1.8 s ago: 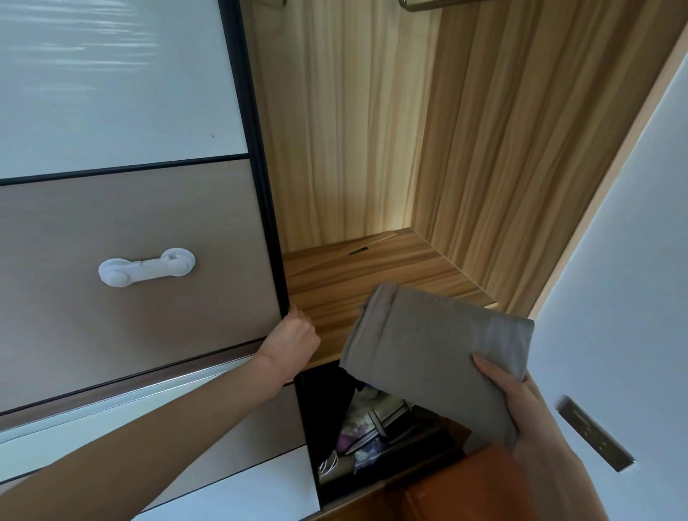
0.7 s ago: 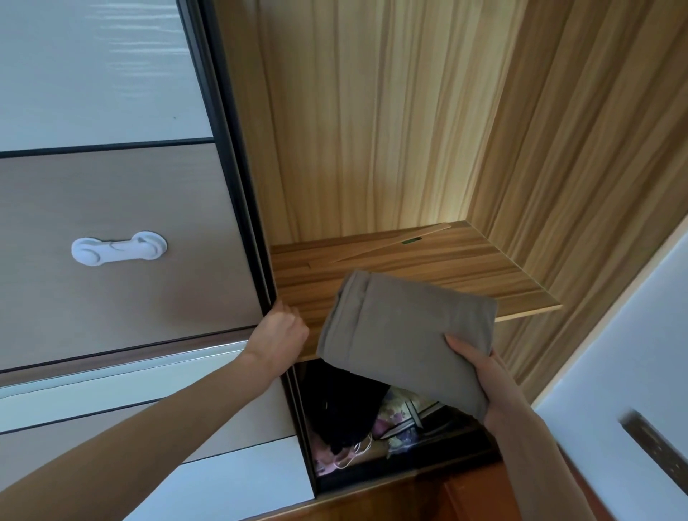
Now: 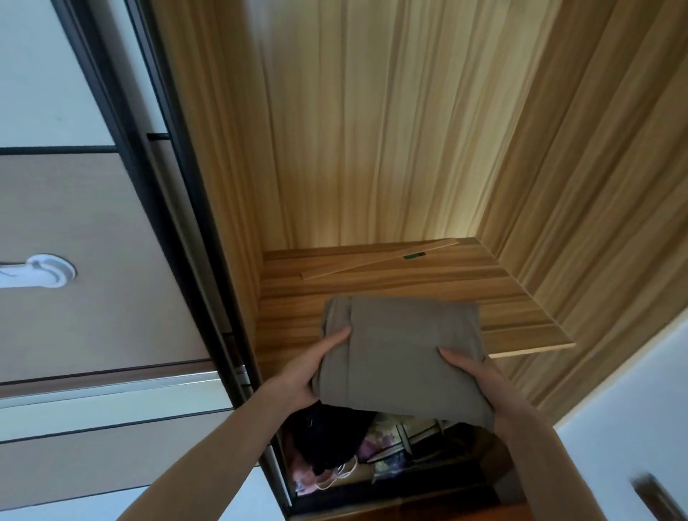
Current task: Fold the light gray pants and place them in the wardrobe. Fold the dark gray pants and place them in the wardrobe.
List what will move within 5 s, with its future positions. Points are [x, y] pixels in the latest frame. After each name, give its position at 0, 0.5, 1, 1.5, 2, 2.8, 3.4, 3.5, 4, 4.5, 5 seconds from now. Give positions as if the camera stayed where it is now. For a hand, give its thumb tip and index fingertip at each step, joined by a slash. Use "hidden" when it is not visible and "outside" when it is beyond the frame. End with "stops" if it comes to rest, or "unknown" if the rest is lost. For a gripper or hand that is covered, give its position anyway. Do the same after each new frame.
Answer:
light gray folded pants: [401, 358] [418, 305] [421, 321] [421, 322] [410, 324] [410, 324] [410, 324] hidden hidden hidden hidden
left hand: [354, 332]/[356, 344] [394, 296]/[377, 292] [397, 311]/[369, 297] [408, 313]/[396, 298] [406, 322]/[393, 304] [288, 410]/[262, 367] outside unknown
right hand: [436, 354]/[439, 342] [445, 293]/[452, 285] [455, 312]/[457, 308] [445, 312]/[445, 300] [446, 315]/[447, 303] [357, 372]/[362, 327] outside outside unknown

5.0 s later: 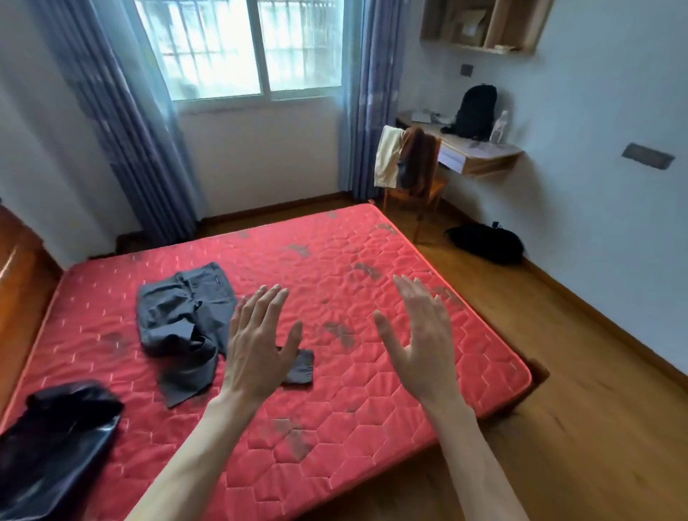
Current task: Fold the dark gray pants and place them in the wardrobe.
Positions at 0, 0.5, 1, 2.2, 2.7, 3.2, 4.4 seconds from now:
dark gray pants: [196, 320] [196, 320] [196, 320] [199, 323] [205, 338] [213, 366] [215, 361]
left hand: [298, 322]/[285, 292] [176, 280]/[163, 262] [174, 292]/[162, 284] [212, 368]/[208, 367] unknown
right hand: [378, 313]/[396, 277] [230, 255]/[244, 231] [211, 264]/[218, 246] [235, 360]/[242, 349] [242, 373]/[246, 365] [244, 381]/[258, 381] [224, 314]/[239, 303]

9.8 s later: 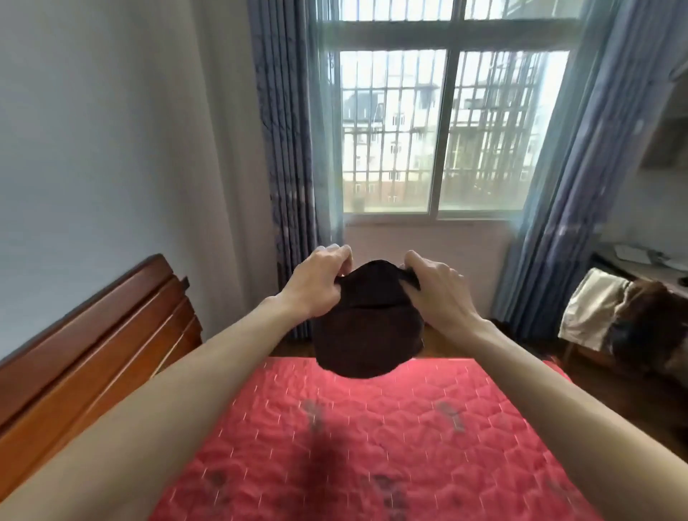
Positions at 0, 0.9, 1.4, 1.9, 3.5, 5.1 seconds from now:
dark gray pants: [368, 324] outside outside outside outside outside
left hand: [326, 282]/[344, 274] outside outside outside outside outside
right hand: [402, 276]/[412, 276] outside outside outside outside outside

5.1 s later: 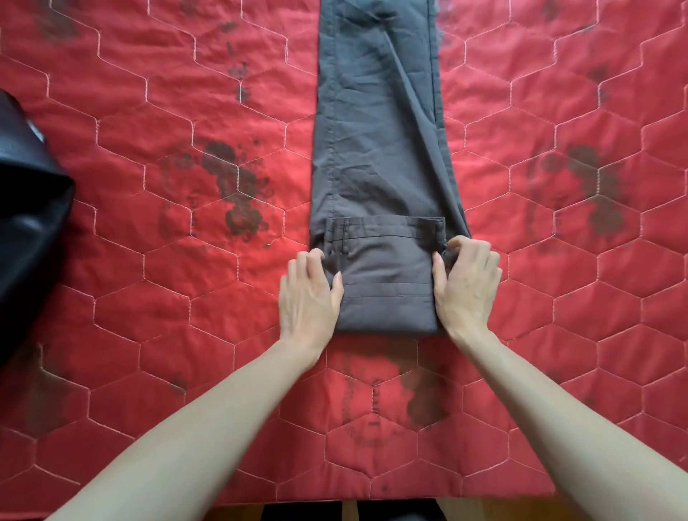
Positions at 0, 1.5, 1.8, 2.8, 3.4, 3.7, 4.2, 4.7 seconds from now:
dark gray pants: [382, 204] [389, 202] [391, 201] [379, 205] [368, 205] stops
left hand: [335, 276]/[318, 262] [318, 293]/[353, 234] [318, 295]/[360, 246] [314, 251]/[320, 225] [299, 247]/[309, 232] [294, 235]/[301, 239] [302, 242]/[297, 246] [335, 245]/[332, 206]
right hand: [441, 256]/[452, 249] [457, 273]/[420, 267] [467, 286]/[423, 255] [452, 212]/[438, 229] [432, 223]/[425, 234] [438, 235]/[431, 237] [449, 229]/[424, 255] [413, 228]/[415, 199]

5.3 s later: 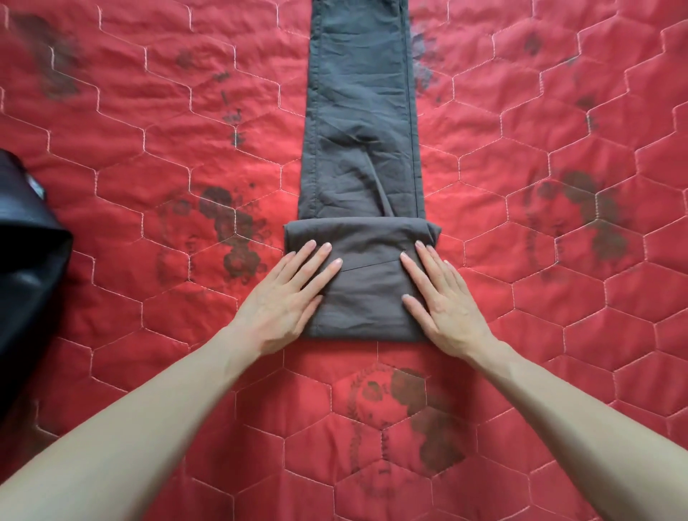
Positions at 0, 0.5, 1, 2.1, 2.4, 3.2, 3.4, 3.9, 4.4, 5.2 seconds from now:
dark gray pants: [362, 242] [365, 237] [364, 232] [363, 228] [363, 227] [364, 207] [364, 204] [361, 206] [363, 214] [366, 216]
left hand: [313, 294]/[332, 259] [282, 300]/[312, 238] [286, 300]/[316, 238] unknown
right hand: [409, 293]/[408, 254] [456, 266]/[431, 235] [449, 295]/[409, 250] unknown

